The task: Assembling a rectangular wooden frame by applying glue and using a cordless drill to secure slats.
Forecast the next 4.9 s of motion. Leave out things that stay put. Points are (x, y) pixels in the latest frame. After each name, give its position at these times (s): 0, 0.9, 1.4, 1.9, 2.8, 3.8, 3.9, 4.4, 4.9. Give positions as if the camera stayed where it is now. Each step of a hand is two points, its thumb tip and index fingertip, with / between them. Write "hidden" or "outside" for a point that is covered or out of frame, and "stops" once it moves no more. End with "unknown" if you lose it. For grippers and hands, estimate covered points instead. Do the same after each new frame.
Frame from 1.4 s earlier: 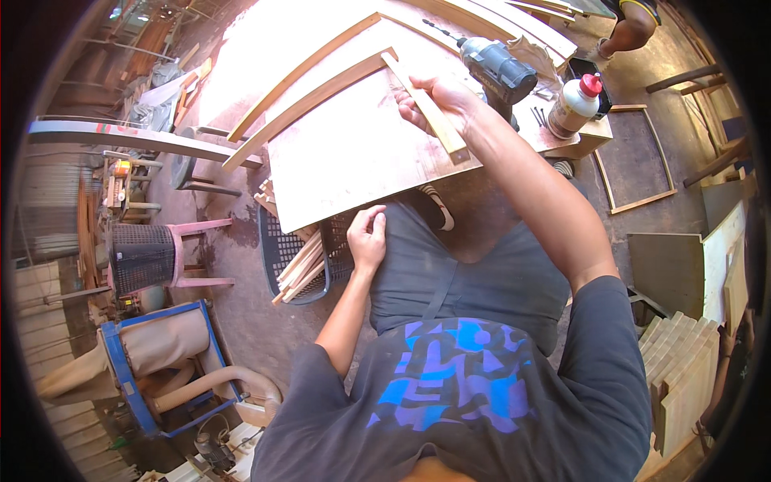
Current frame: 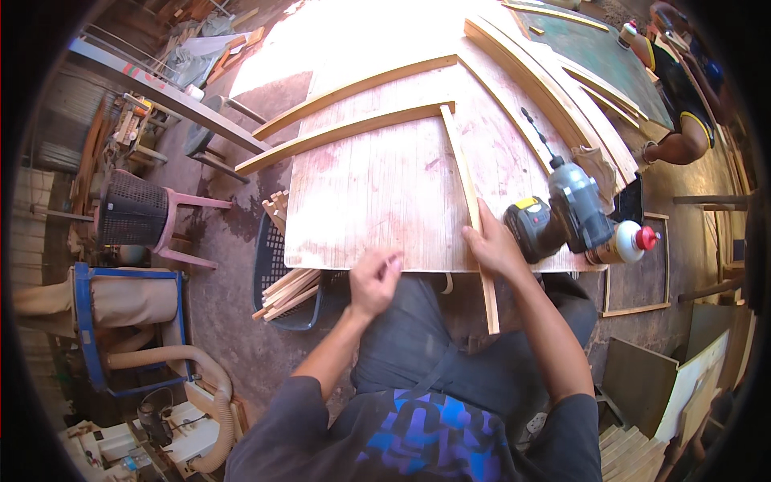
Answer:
L-shaped wooden frame piece: (464, 175) (452, 136) (470, 185) (470, 185) (477, 184) (475, 185) (477, 181) (480, 167) (483, 169)
long curved wooden slat: (352, 88) (317, 3) (334, 232) (371, 241) (343, 214) (330, 220) stops
glue bottle with red cap: (619, 243) (619, 243) (619, 243) (619, 243) (619, 243) (634, 255) (650, 296) (682, 407) (674, 422)
left hand: (395, 260)/(399, 251) (305, 7)/outside (320, 250)/(319, 230) (370, 246)/(374, 223) (349, 217)/(344, 206) (483, 281)/(486, 282) (497, 271)/(503, 275) (515, 242)/(516, 251) (516, 235)/(526, 239)
right hand: (466, 228)/(477, 200) (465, 196)/(475, 174) (529, 321)/(526, 304) (541, 327)/(540, 314) (499, 272)/(509, 273) (610, 246)/(629, 237) (643, 305)/(633, 274) unknown

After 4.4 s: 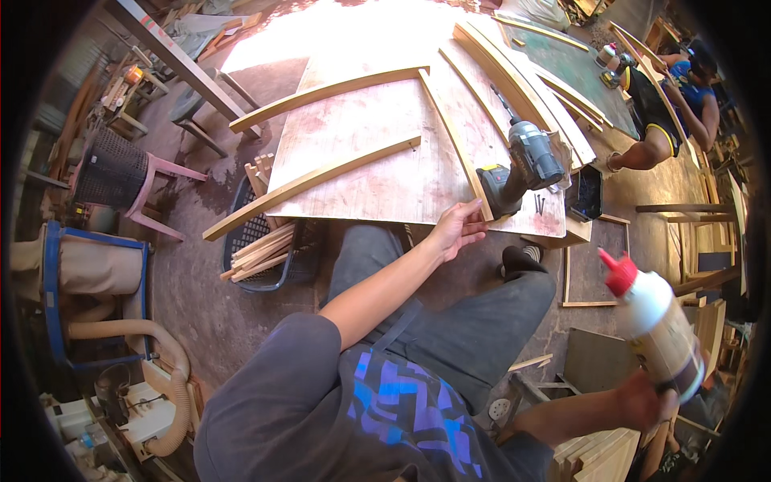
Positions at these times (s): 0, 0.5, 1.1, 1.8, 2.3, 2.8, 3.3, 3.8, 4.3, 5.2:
glue bottle with red cap: (657, 328) (653, 325) (562, 257) (569, 258) (566, 247) (564, 236) (564, 232) (581, 229) (578, 203) (574, 202)
left hand: (480, 200)/(480, 211) (480, 190)/(489, 198) (478, 188)/(489, 197) (483, 186)/(492, 197) (481, 187)/(491, 196) (482, 187)/(491, 195) (484, 190)/(492, 199) (477, 190)/(487, 195) (471, 180)/(481, 184) (476, 171)/(477, 178)
right hand: (679, 396)/(701, 355) (671, 374)/(679, 316) (578, 270)/(573, 241) (583, 274)/(586, 241) (571, 258)/(583, 231) (571, 240)/(576, 221) (571, 230)/(575, 220) (597, 229)/(575, 213) (590, 210)/(556, 192) (396, 199)/(403, 188)

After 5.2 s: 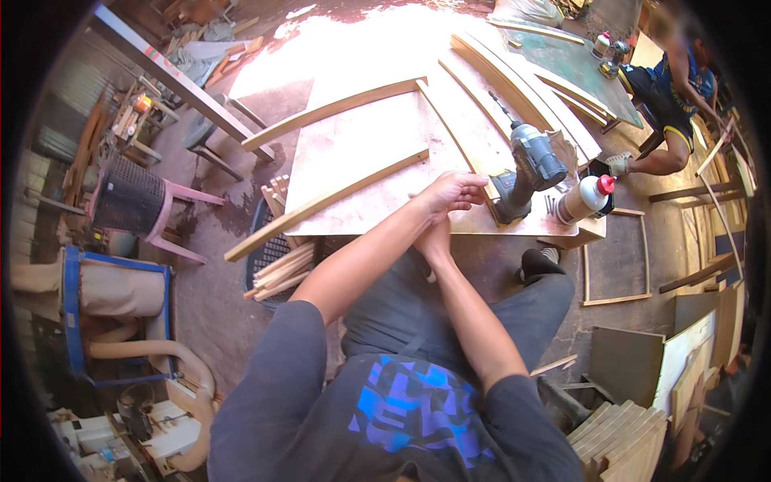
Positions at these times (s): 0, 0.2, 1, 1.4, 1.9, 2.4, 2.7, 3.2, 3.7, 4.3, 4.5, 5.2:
long curved wooden slat: (325, 200) (326, 199) (369, 227) (374, 229) (374, 230) (392, 231) (392, 239) (390, 249) (394, 248) (373, 241) (368, 236) (382, 258)
left hand: (484, 178)/(485, 185) (485, 182)/(484, 190) (482, 187)/(477, 192) (477, 185)/(470, 188) (476, 185)/(470, 188) (477, 188)/(471, 191) (482, 194)/(475, 197) (483, 198)/(474, 201) (483, 198)/(474, 203) (477, 202)/(470, 205) (472, 201)/(466, 206) (471, 202)/(468, 210)
right hand: (410, 212)/(416, 200) (384, 184)/(395, 162) (440, 227)/(454, 219) (444, 220)/(449, 235) (441, 222)/(447, 231) (454, 235)/(459, 235) (460, 242)/(466, 238) (455, 237)/(459, 232) (455, 235)/(459, 229) (452, 224)/(449, 224) (448, 220)/(444, 223) (448, 229)/(448, 230)

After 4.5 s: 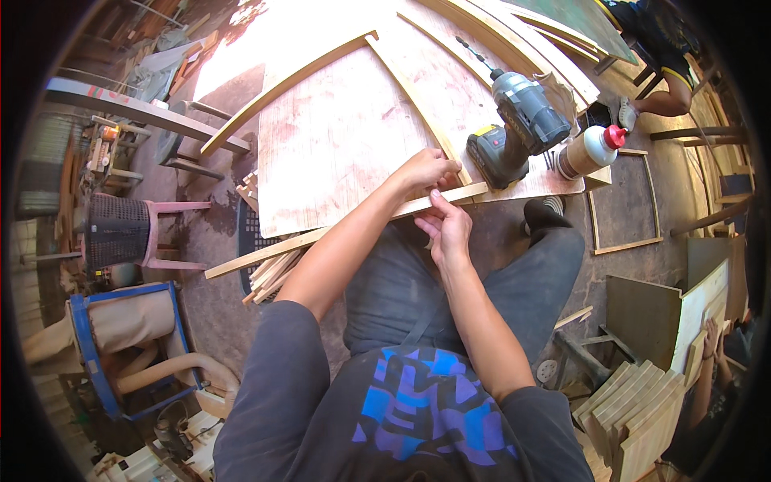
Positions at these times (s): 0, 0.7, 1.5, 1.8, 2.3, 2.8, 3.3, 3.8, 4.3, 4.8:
L-shaped wooden frame piece: (418, 102) (414, 103) (416, 107) (416, 107) (416, 107) (405, 91) (425, 84) (422, 90) (422, 104) (427, 112)
long curved wooden slat: (347, 225) (366, 247) (359, 239) (357, 241) (354, 223) (336, 220) (336, 202) (328, 206) (335, 203) (335, 203)
cordless drill: (522, 125) (522, 125) (522, 125) (522, 125) (522, 125) (522, 125) (522, 125) (522, 125) (522, 125) (553, 222)
left hand: (460, 165)/(453, 171) (458, 167)/(456, 175) (413, 230)/(394, 216) (414, 228)/(394, 218) (409, 219)/(389, 207) (407, 215)/(390, 202) (404, 206)/(388, 191) (383, 210)/(369, 196) (413, 170)/(401, 158) (439, 133)/(423, 140)
right hand: (435, 192)/(431, 195) (436, 203)/(436, 201) (440, 199)/(440, 206) (455, 207)/(449, 221) (450, 194)/(439, 210) (413, 100)/(426, 92) (430, 99)/(441, 98) (421, 102)/(437, 99) (537, 186)/(559, 164) (515, 225)/(540, 186)

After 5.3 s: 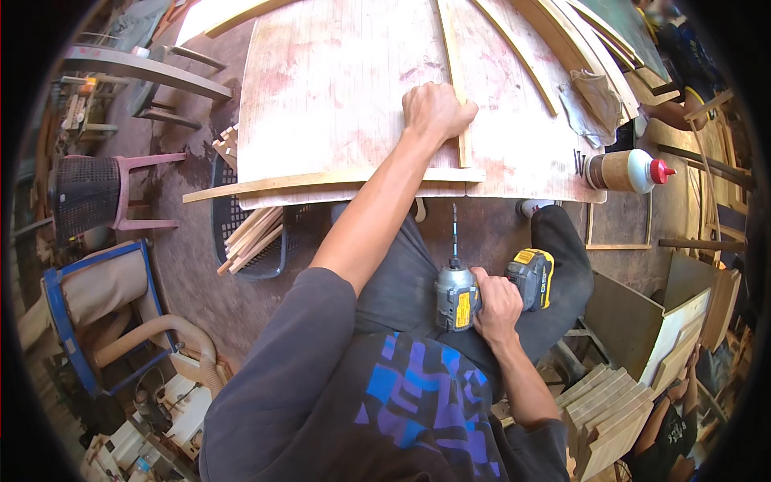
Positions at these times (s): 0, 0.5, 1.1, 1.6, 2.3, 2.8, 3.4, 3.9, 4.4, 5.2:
cordless drill: (479, 294) (487, 289) (485, 285) (484, 282) (485, 275) (482, 273) (483, 272) (481, 271) (486, 276) (594, 151)
left hand: (464, 108)/(445, 108) (464, 107)/(444, 105) (466, 106)/(448, 107) (467, 108)/(450, 110) (467, 105)/(451, 111) (468, 105)/(452, 110) (469, 107)/(452, 111) (468, 107)/(453, 111) (467, 105)/(448, 109) (243, 152)/(217, 160)
right hand: (479, 293)/(479, 271) (487, 288)/(485, 264) (481, 278)/(483, 264) (479, 278)/(483, 266) (476, 271)/(483, 257) (478, 270)/(482, 257) (479, 269)/(482, 254) (478, 268)/(480, 244) (478, 272)/(483, 247) (541, 133)/(554, 129)

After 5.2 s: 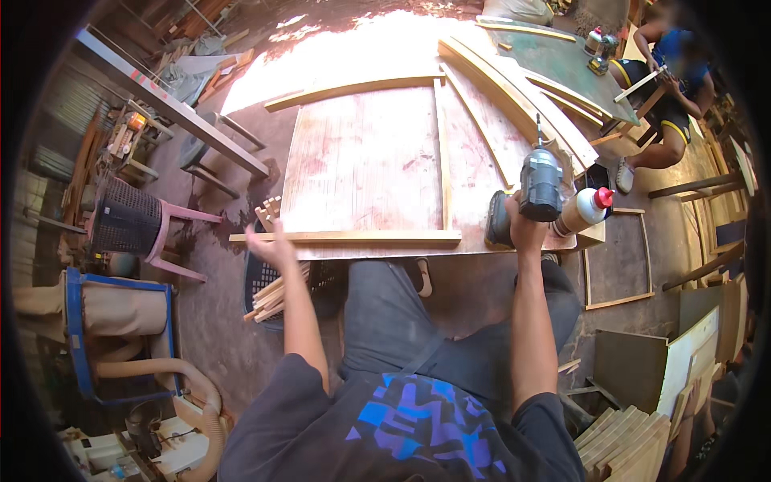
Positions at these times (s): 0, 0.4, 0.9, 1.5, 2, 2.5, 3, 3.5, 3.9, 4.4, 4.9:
L-shaped wooden frame piece: (445, 153) (446, 140) (418, 138) (406, 119) (387, 108) (370, 91) (373, 88) (371, 86) (371, 88) (376, 86) (381, 80)
long curved wooden slat: (347, 237) (325, 204) (307, 212) (362, 245) (463, 224) (466, 167) (470, 172) (469, 169) (468, 170) (470, 167) (465, 157)
left hand: (286, 215)/(264, 218) (220, 187)/(218, 193) (178, 216)/(187, 217) (311, 291)/(298, 281) (205, 302)/(219, 286) (260, 251)/(271, 242) (274, 240)/(281, 233) (283, 239)/(284, 228) (279, 239)/(280, 232) (273, 240)/(275, 233) (274, 230)/(278, 227)
right hand: (505, 197)/(515, 192) (521, 266)/(529, 254) (478, 278)/(477, 268) (350, 246)/(386, 223) (466, 225)/(462, 199) (474, 233)/(488, 210) (479, 269)/(485, 252) (491, 264)/(491, 254) (485, 264)/(483, 252) (474, 268)/(477, 265) (472, 256)/(475, 254)

